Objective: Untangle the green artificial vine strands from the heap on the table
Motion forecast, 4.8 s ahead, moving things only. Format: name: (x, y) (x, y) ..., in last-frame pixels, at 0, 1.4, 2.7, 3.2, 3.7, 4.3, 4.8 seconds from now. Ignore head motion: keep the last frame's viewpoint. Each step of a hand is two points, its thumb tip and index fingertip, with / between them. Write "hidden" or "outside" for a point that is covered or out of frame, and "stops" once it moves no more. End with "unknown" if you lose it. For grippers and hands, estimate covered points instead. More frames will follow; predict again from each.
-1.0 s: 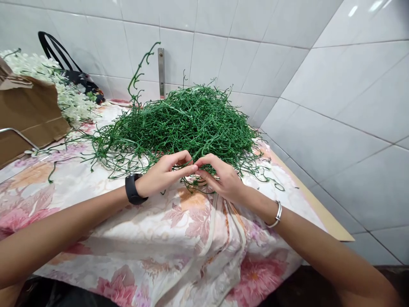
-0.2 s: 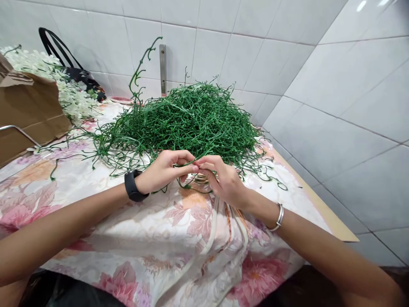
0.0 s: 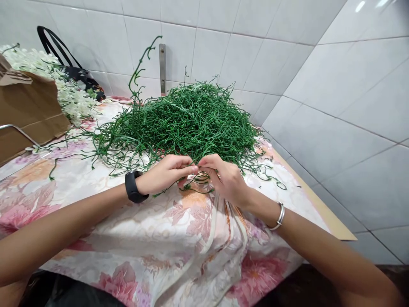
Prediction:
green artificial vine strand: (195, 170) (211, 171) (210, 169) (194, 170) (198, 169) (198, 159) (197, 158)
left hand: (200, 168)/(193, 176) (207, 175)/(204, 179) (203, 166)/(193, 178) (194, 162)/(187, 175) (191, 157)/(194, 160) (188, 152)/(189, 141) (193, 155)/(192, 141)
right hand: (204, 168)/(199, 166) (216, 166)/(237, 160) (217, 161)/(235, 155) (293, 124)/(328, 130) (239, 143)/(242, 136) (223, 157)/(220, 146) (229, 154)/(234, 140)

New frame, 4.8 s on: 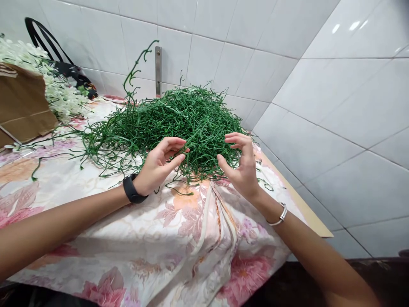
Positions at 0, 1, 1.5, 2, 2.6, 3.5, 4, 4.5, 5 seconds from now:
green artificial vine strand: (190, 159) (192, 160) (189, 161) (192, 164) (193, 165) (193, 168) (193, 169) (193, 172) (190, 168)
left hand: (186, 156)/(185, 143) (184, 158)/(184, 143) (186, 163)/(187, 146) (190, 174)/(191, 153) (188, 172)/(193, 159) (188, 174)/(191, 165) (189, 174)/(193, 165) (190, 176)/(195, 167) (185, 172)/(190, 164)
right hand: (220, 156)/(225, 142) (201, 161)/(201, 158) (192, 166)/(191, 159) (199, 170)/(196, 164) (199, 173)/(198, 170) (197, 176)/(196, 169) (196, 177)/(196, 171) (198, 180)/(196, 174) (195, 174)/(193, 167)

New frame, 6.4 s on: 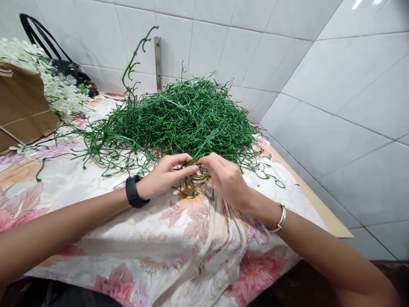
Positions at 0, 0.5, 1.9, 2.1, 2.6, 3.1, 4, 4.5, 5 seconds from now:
green artificial vine strand: (195, 168) (199, 172) (211, 170) (210, 169) (203, 162) (201, 162) (199, 165) stops
left hand: (199, 167)/(195, 173) (199, 178)/(195, 179) (204, 176)/(196, 182) (200, 175)/(193, 180) (194, 159)/(189, 160) (196, 162)/(198, 151) (192, 169)/(196, 163) (192, 167)/(196, 165) (200, 166)/(199, 167)
right hand: (208, 166)/(198, 166) (200, 172)/(209, 181) (208, 143)/(224, 169) (231, 123)/(242, 154) (226, 141)/(219, 150) (210, 160)/(210, 158) (208, 166)/(212, 165) (205, 166)/(203, 159) (208, 163)/(204, 164)

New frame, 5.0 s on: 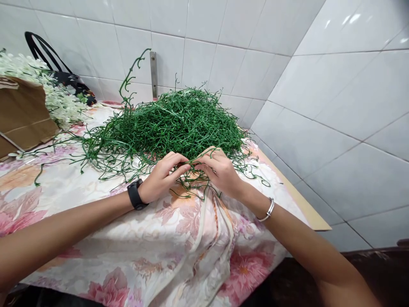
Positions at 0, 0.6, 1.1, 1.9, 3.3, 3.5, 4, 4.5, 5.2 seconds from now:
left hand: (190, 166)/(190, 167) (191, 169)/(192, 171) (188, 166)/(189, 170) (177, 152)/(177, 155) (188, 167)/(189, 168) (187, 168)/(187, 170) (185, 169)/(188, 172) (184, 168)/(187, 172) (183, 155)/(185, 158)
right hand: (198, 164)/(194, 164) (200, 165)/(195, 169) (194, 169)/(194, 169) (200, 163)/(195, 151) (192, 168)/(189, 167) (196, 165)/(195, 172) (203, 161)/(201, 171) (204, 159)/(199, 169) (205, 152)/(197, 147)

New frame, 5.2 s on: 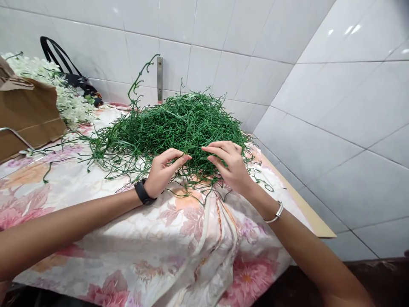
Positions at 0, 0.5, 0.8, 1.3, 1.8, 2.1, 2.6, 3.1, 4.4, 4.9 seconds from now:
green artificial vine strand: (194, 166) (192, 167) (194, 167) (195, 167) (195, 168) (195, 169) (195, 170) (194, 172) (202, 176) (198, 177)
left hand: (189, 158)/(190, 160) (193, 161)/(191, 162) (198, 170)/(192, 164) (196, 167)/(193, 164) (195, 170)/(193, 167) (193, 173)/(192, 170) (194, 172)/(194, 166) (196, 172)/(193, 173) (193, 168)/(192, 175) (199, 167)/(196, 170)
right hand: (210, 155)/(202, 150) (194, 170)/(195, 169) (197, 168)/(199, 169) (199, 169)/(202, 169) (201, 167)/(196, 166) (201, 167)/(198, 172) (203, 168)/(196, 170) (198, 172)/(197, 172) (219, 148)/(229, 168) (199, 169)/(202, 174)

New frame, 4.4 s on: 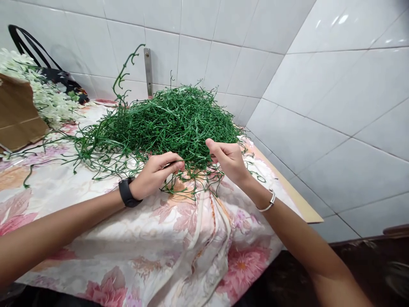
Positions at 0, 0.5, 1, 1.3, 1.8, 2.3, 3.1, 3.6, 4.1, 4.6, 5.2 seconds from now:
green artificial vine strand: (194, 171) (189, 172) (183, 165) (182, 168) (186, 168) (190, 165) (195, 171) (189, 174) (191, 173) (192, 170) (182, 169)
left hand: (184, 163)/(184, 170) (190, 162)/(188, 165) (181, 152)/(181, 154) (182, 155)/(181, 157) (182, 156)/(178, 156) (173, 144)/(173, 154) unknown
right hand: (209, 141)/(220, 161) (190, 164)/(194, 169) (191, 162)/(187, 163) (188, 165)/(186, 166) (190, 156)/(194, 165) (207, 145)/(209, 156) (196, 155)/(196, 161) (191, 166)/(192, 170) (209, 154)/(207, 161) (219, 141)/(214, 140) (198, 159)/(194, 156)

